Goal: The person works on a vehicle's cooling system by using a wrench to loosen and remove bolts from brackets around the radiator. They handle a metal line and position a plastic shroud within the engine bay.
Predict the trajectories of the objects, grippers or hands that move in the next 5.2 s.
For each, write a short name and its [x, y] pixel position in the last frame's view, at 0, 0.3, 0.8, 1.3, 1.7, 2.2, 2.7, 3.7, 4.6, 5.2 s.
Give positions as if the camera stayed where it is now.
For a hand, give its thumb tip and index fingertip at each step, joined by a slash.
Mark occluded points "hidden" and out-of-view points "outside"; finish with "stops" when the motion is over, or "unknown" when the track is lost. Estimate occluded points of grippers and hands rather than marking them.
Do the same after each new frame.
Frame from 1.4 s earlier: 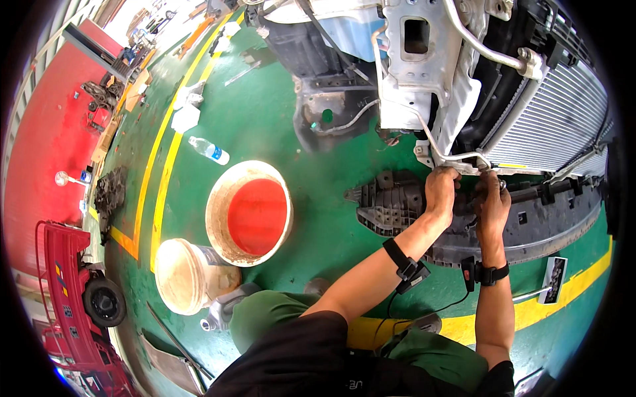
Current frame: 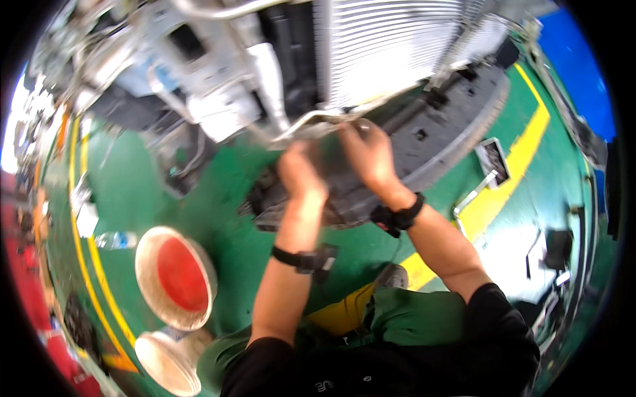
L-shaped metal socket wrench: [358, 128] [362, 126] [360, 126] [360, 125] [359, 126] [360, 127] [361, 125] [410, 89] outside [342, 31]
left hand: [306, 140]/[311, 135] [307, 139]/[313, 138] [304, 140]/[309, 139] [305, 140]/[309, 139] [308, 141]/[312, 140] [308, 140]/[313, 140] [321, 135]/[329, 136] [364, 112]/[364, 119] outside outside
right hand: [348, 122]/[347, 135] [355, 120]/[351, 133] [346, 122]/[345, 134] [347, 119]/[348, 134] [354, 116]/[355, 133] [352, 118]/[353, 135] [347, 121]/[353, 129] [413, 78]/[393, 80] outside [358, 90]/[369, 77]

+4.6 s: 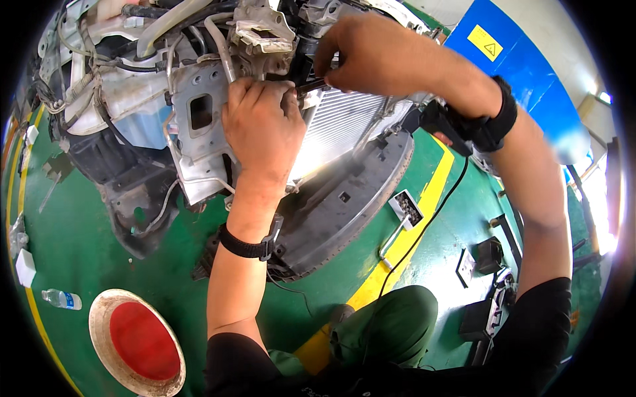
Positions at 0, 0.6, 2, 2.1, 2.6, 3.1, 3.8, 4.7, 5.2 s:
L-shaped metal socket wrench: [314, 85] [308, 128] [316, 58] [311, 55] [317, 137] [334, 85] [309, 140] [327, 111] [307, 131]
left hand: [290, 94]/[289, 89] [295, 94]/[296, 84] [296, 97]/[291, 101] [295, 97]/[291, 100] [294, 97]/[300, 92] [286, 98]/[288, 104] [286, 101]/[295, 90] [234, 104]/[233, 97] [246, 98]/[248, 72]
right hand: [338, 70]/[335, 69] [312, 166]/[317, 157] [325, 19]/[333, 18] [318, 15]/[326, 15] [315, 164]/[317, 160] [362, 76]/[369, 76] [310, 163]/[307, 159] [339, 125]/[358, 132] [302, 144]/[316, 157]

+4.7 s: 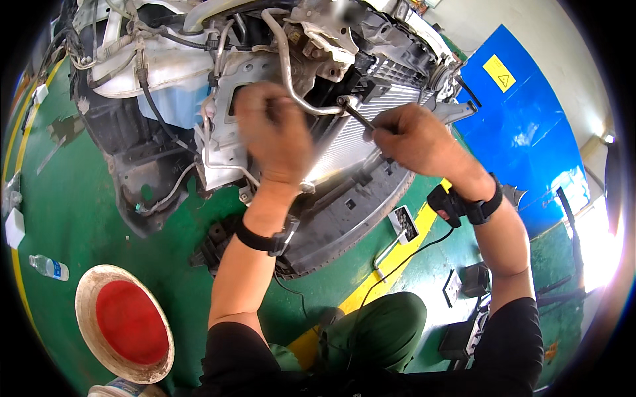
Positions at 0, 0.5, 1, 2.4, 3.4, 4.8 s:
L-shaped metal socket wrench: [366, 123] [341, 137] [344, 138] [359, 130] [349, 140] [322, 140]
left hand: [284, 99]/[284, 92] [292, 96]/[299, 72] [296, 97]/[301, 75] [337, 98]/[343, 100] [338, 100]/[340, 101] [324, 97]/[323, 97]
right hand: [376, 137]/[389, 146] [336, 148]/[345, 163] [342, 155]/[343, 161] [367, 146]/[370, 148] [354, 168]/[359, 166] [323, 169]/[329, 162]

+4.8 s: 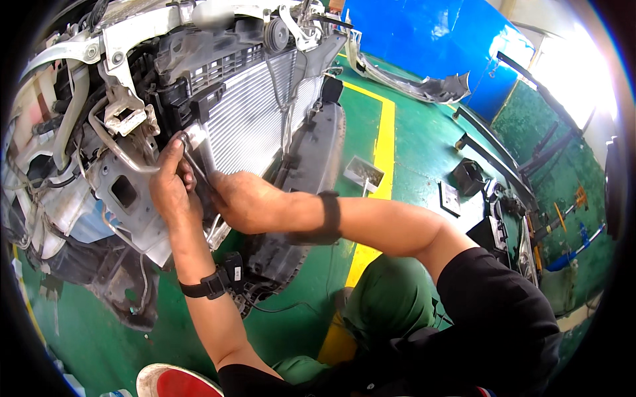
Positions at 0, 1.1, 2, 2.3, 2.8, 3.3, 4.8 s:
L-shaped metal socket wrench: [201, 175] [202, 135] [215, 160] [217, 133] [218, 157] [213, 162] [219, 151]
left hand: [175, 141]/[180, 137] [177, 137]/[182, 137] [185, 129]/[192, 129] [186, 136]/[190, 133] [189, 134]/[195, 129] [190, 134]/[195, 128] [188, 133]/[196, 133]
right hand: [218, 199]/[221, 187] [217, 126]/[233, 131] [226, 179]/[231, 176] [236, 133]/[247, 137] [229, 182]/[236, 181] [224, 185]/[231, 182] [237, 167]/[239, 165]

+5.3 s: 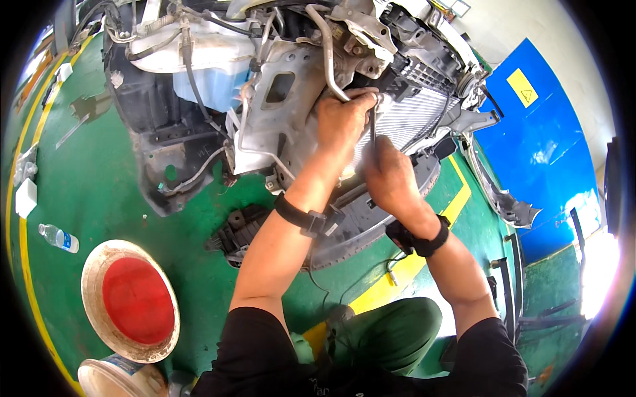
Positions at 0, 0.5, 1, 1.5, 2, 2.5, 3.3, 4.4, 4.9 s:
L-shaped metal socket wrench: [374, 131] [377, 133] [400, 110] [381, 130] [365, 136] [402, 121] [397, 117] [376, 133] [360, 129]
left hand: [375, 99]/[379, 97] [372, 96]/[374, 96] [368, 93]/[367, 95] [366, 98]/[366, 98] [364, 97]/[363, 98] [369, 96]/[367, 99] [365, 94]/[363, 95] stops
right hand: [371, 153]/[374, 150] [379, 154]/[380, 151] [418, 122]/[413, 124] [389, 154]/[388, 155] [365, 157]/[369, 156] [418, 127]/[413, 132] [413, 133]/[410, 141] [382, 154]/[382, 155] [362, 159]/[366, 154]

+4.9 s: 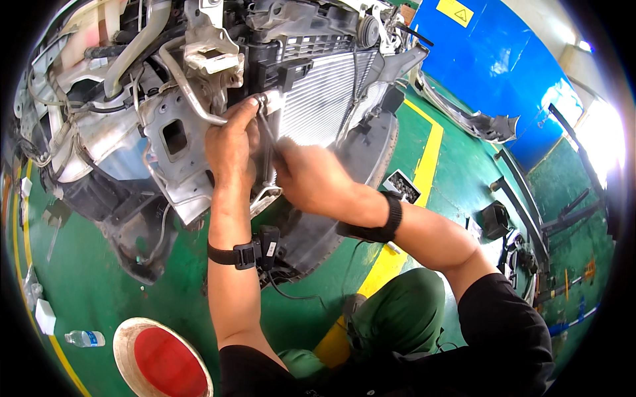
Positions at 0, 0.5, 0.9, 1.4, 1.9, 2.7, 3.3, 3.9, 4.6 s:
L-shaped metal socket wrench: [269, 135] [281, 133] [289, 114] [275, 135] [286, 109] [279, 130] [287, 102] [289, 104] [287, 115]
right hand: [283, 165]/[287, 156] [297, 155]/[306, 152] [316, 123]/[321, 132] [286, 161]/[295, 160] [305, 123]/[318, 129] [296, 153]/[305, 149] [308, 111]/[317, 115] [314, 107]/[320, 115] [305, 124]/[316, 130]

